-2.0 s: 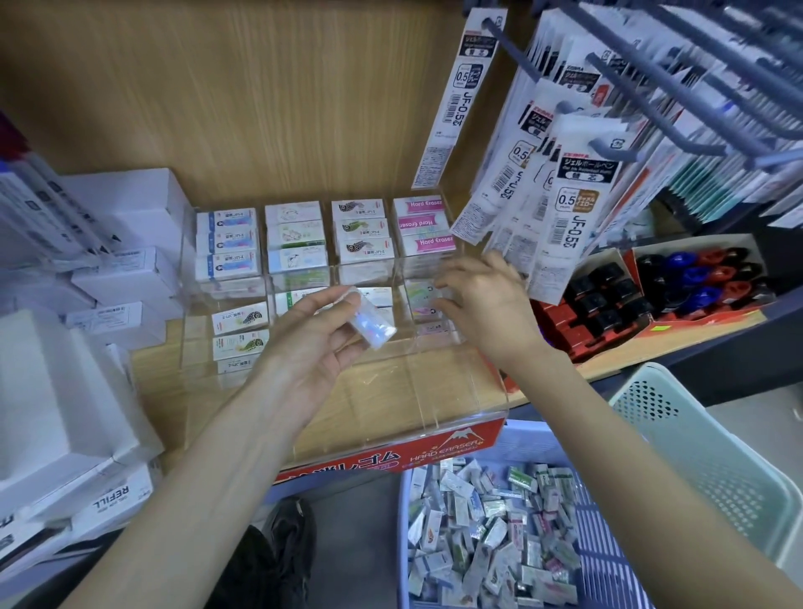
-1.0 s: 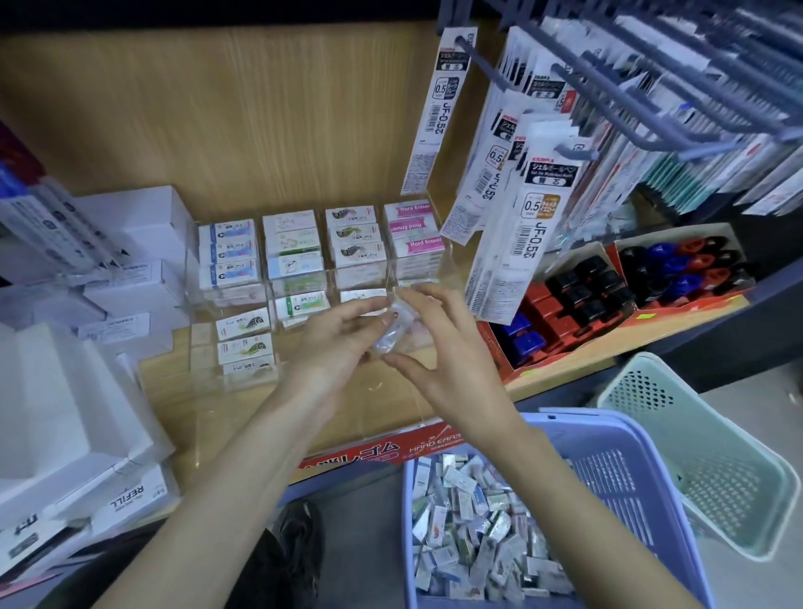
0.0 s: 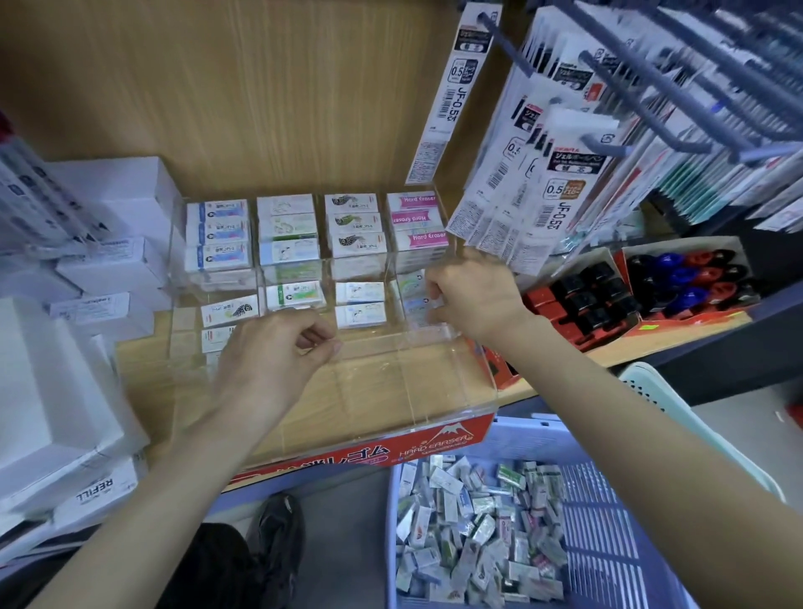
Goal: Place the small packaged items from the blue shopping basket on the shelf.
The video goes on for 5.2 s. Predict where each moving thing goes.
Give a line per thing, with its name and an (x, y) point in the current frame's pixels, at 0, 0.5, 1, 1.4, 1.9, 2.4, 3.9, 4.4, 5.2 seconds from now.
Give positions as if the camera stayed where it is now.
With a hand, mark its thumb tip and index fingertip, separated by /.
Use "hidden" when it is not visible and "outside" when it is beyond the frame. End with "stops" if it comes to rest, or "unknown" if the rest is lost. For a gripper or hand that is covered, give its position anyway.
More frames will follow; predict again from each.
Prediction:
pale green wrapped eraser: hidden hidden hidden hidden hidden hidden hidden (551, 530) (391, 399)
white and blue wrapped eraser: hidden hidden hidden hidden hidden (445, 477) (478, 496) (516, 526) (289, 480)
left hand: (342, 342)/(339, 343) (345, 340)/(339, 340) (344, 335)/(339, 329) (476, 513)/(479, 491) (452, 525)/(448, 479) (456, 486)/(441, 460) (499, 510)/(485, 489) (537, 534)/(540, 491) (313, 415)/(339, 423)
right hand: (427, 311)/(431, 291) (420, 313)/(410, 277) (414, 311)/(417, 275) (546, 535)/(532, 526) (531, 550)/(544, 514) (471, 501)/(505, 486) (512, 489)/(514, 495) (567, 508)/(574, 517) (417, 407)/(409, 424)

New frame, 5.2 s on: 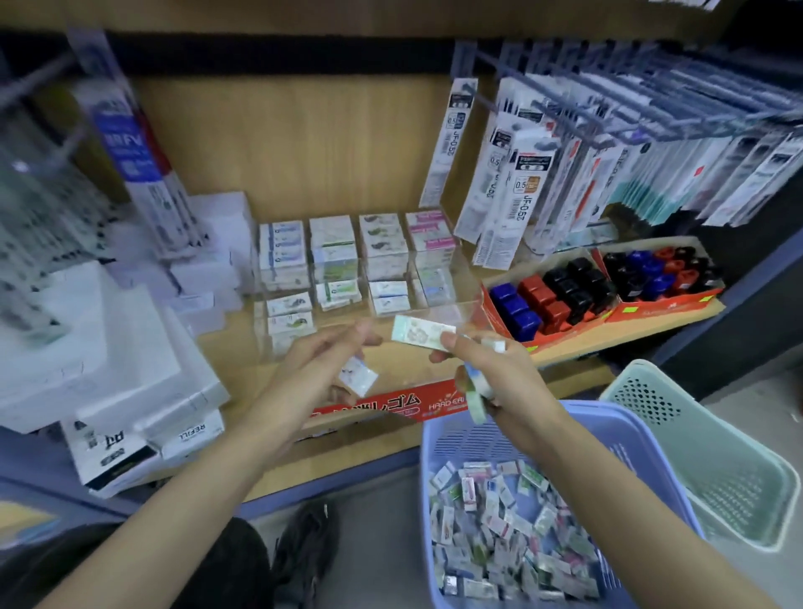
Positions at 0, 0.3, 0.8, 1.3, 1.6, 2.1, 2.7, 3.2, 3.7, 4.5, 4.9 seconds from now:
pale green wrapped eraser: (423, 333) (362, 326) (352, 322) (355, 284) (422, 267) (382, 283) (382, 278) stops
white and blue wrapped eraser: (356, 375) (320, 359) (308, 340) (248, 292) (254, 292) (282, 291) (329, 284) (353, 272) (371, 320) (389, 298) (382, 290)
left hand: (373, 325)/(389, 340) (341, 325)/(348, 339) (322, 311)/(333, 318) (251, 300)/(255, 271) (259, 300)/(263, 268) (288, 298)/(293, 269) (347, 295)/(338, 270) (349, 275)/(355, 257) (384, 300)/(372, 277) (346, 280)/(347, 267) (353, 283)/(353, 270)
right hand: (443, 337)/(437, 354) (381, 338)/(384, 316) (368, 336)/(369, 319) (373, 297)/(375, 285) (437, 274)/(443, 264) (411, 279)/(399, 271) (348, 303)/(352, 281) (379, 286)/(379, 280) (380, 329)/(379, 304) (394, 311)/(399, 286) (386, 263)/(397, 264)

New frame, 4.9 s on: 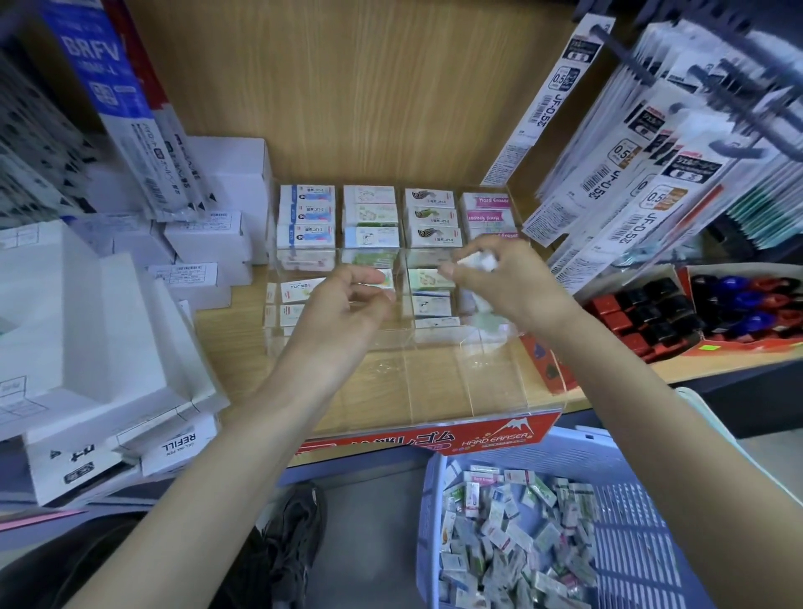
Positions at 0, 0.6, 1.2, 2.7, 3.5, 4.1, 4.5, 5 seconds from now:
pale green picture eraser: hidden (401, 295) (409, 306) (418, 292) (452, 304) (437, 303) stops
white eraser with green stripe: hidden hidden (463, 315) (475, 328) (489, 296) (486, 296) (430, 308) (414, 284)
left hand: (395, 290)/(398, 275) (388, 297)/(391, 285) (384, 298)/(396, 283) (404, 301)/(411, 290) (374, 282)/(384, 281) (390, 287)/(402, 288) (419, 311)/(428, 308) (342, 304)/(338, 280)
right hand: (436, 263)/(448, 263) (444, 266)/(434, 273) (424, 320)/(423, 282) (459, 262)/(437, 270) (462, 306)/(455, 283) (467, 244)/(470, 267) (445, 270)/(434, 284) (419, 277)/(411, 257)

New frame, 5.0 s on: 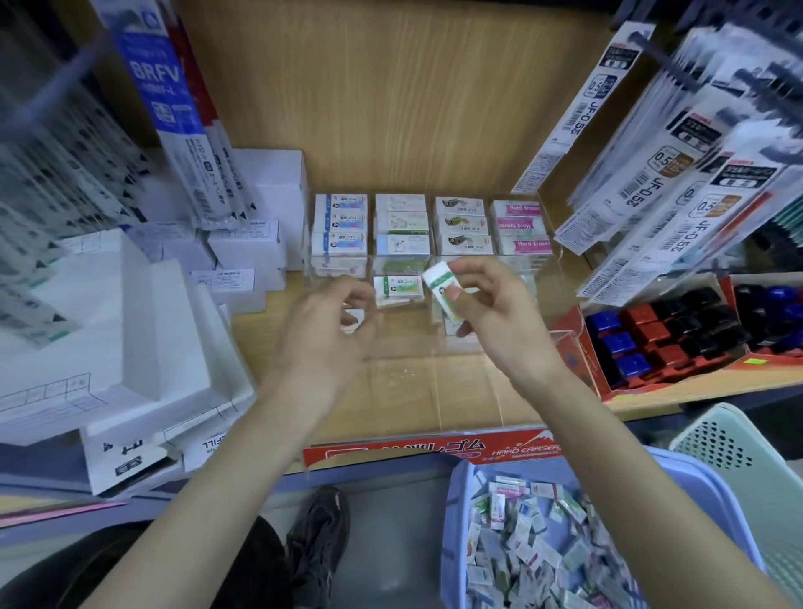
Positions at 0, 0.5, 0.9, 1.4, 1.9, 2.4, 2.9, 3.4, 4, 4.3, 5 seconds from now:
white eraser with green stripe: (445, 291) (391, 312) (395, 312) (399, 316) (402, 322) (395, 321) (401, 308) stops
left hand: (375, 310)/(371, 287) (354, 342)/(325, 302) (355, 336)/(321, 300) (356, 335)/(319, 305) (359, 333)/(317, 306) (355, 332)/(315, 310) (357, 334)/(315, 309) (396, 318)/(375, 263) (519, 522)/(511, 504) (516, 538)/(504, 480) (523, 524)/(516, 507)
right hand: (450, 284)/(443, 264) (392, 307)/(391, 300) (413, 307)/(398, 296) (395, 318)/(395, 282) (423, 303)/(410, 284) (406, 322)/(395, 320) (433, 294)/(403, 277) (514, 363)/(480, 335) (584, 566)/(587, 544) (542, 544)/(547, 508) (526, 527)/(528, 523)

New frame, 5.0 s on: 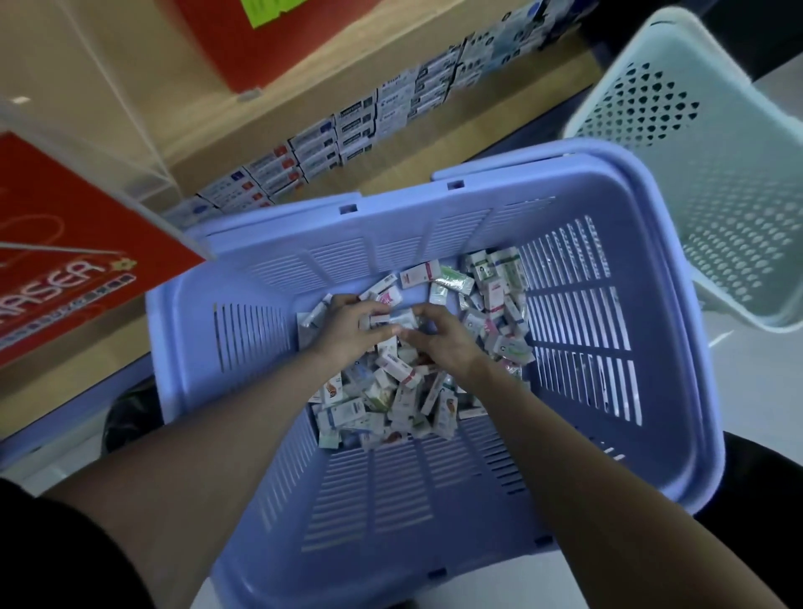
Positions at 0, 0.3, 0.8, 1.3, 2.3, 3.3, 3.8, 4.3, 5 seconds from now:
left hand: (397, 327)/(390, 308) (395, 337)/(385, 308) (377, 331)/(369, 335) (229, 439)/(251, 391) unknown
right hand: (398, 330)/(400, 324) (415, 324)/(420, 322) (436, 331)/(436, 340) (496, 449)/(454, 472) unknown

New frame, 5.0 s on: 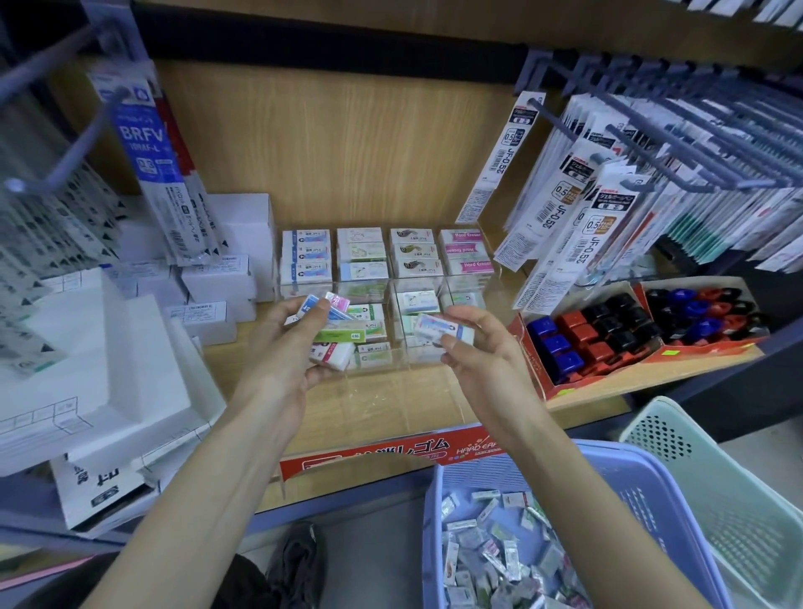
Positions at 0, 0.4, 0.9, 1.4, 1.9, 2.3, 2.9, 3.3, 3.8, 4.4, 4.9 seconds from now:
white eraser with blue end: (444, 330) (443, 338) (366, 303) (355, 308) (361, 313) stops
eraser with lime green side: (340, 333) (331, 329) (272, 328) (286, 330) (326, 334) (368, 347) (431, 310) (423, 323) stops
blue Hard Eraser: (322, 310) (311, 307) (251, 306) (267, 305) (313, 307) (306, 315) (319, 314) (331, 314) (372, 365) (335, 383) (311, 397)
pink Hard Eraser: (336, 303) (327, 298) (262, 295) (274, 295) (318, 291) (306, 299) (322, 296) (334, 297) (295, 328) (238, 373) (231, 369)
white eraser with red band: (331, 354) (323, 350) (265, 350) (278, 350) (314, 354) (310, 347) (322, 343) (330, 345) (352, 396) (205, 436) (200, 435)
left hand: (327, 296)/(319, 290) (315, 295)/(310, 290) (248, 292)/(246, 290) (257, 293)/(256, 289) (307, 299)/(309, 292) (294, 297)/(296, 300) (307, 294)/(310, 297) (319, 294)/(321, 296) (379, 332)/(379, 343) (235, 364)/(241, 354) (229, 364)/(232, 354)
right hand: (440, 340)/(443, 315) (446, 339)/(441, 318) (371, 295)/(389, 294) (387, 327)/(375, 295) (339, 325)/(345, 308) (388, 352)/(383, 336) (439, 316)/(443, 293) (439, 316)/(441, 282) (367, 371)/(371, 337) (336, 392)/(348, 364) (307, 396)/(315, 363)

